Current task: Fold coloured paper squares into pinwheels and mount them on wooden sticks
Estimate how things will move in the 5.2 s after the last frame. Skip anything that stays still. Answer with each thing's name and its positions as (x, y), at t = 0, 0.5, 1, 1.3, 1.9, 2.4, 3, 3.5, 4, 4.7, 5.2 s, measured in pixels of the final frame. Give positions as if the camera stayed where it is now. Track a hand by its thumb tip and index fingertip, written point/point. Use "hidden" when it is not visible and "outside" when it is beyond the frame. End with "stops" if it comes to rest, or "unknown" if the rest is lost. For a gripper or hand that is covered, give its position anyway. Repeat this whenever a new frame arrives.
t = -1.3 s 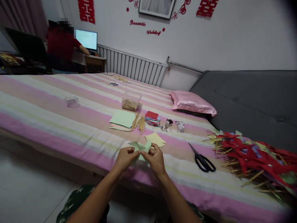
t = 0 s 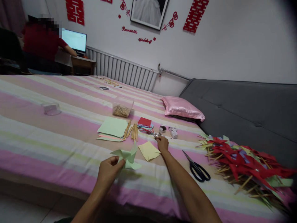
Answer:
small metal pin: hidden (161, 136) (162, 143) (162, 144) (161, 144) (161, 144) (162, 143) (161, 146) (131, 168) stops
left hand: (126, 159)/(124, 164) (127, 159)/(124, 164) (127, 159)/(124, 164) (127, 159)/(124, 165) (127, 159)/(125, 163) (127, 159)/(124, 162) (127, 159)/(124, 163) (124, 161)/(123, 165) (128, 163)/(126, 167) (133, 165)/(127, 170) (132, 166)/(124, 175)
right hand: (156, 137)/(157, 136) (162, 137)/(163, 137) (162, 140)/(163, 138) (163, 142)/(163, 142) (162, 144)/(162, 144) (161, 144)/(161, 143) (162, 143)/(163, 141) (161, 146)/(160, 147) (133, 169)/(131, 170) (133, 168)/(133, 168) (133, 168)/(133, 168)

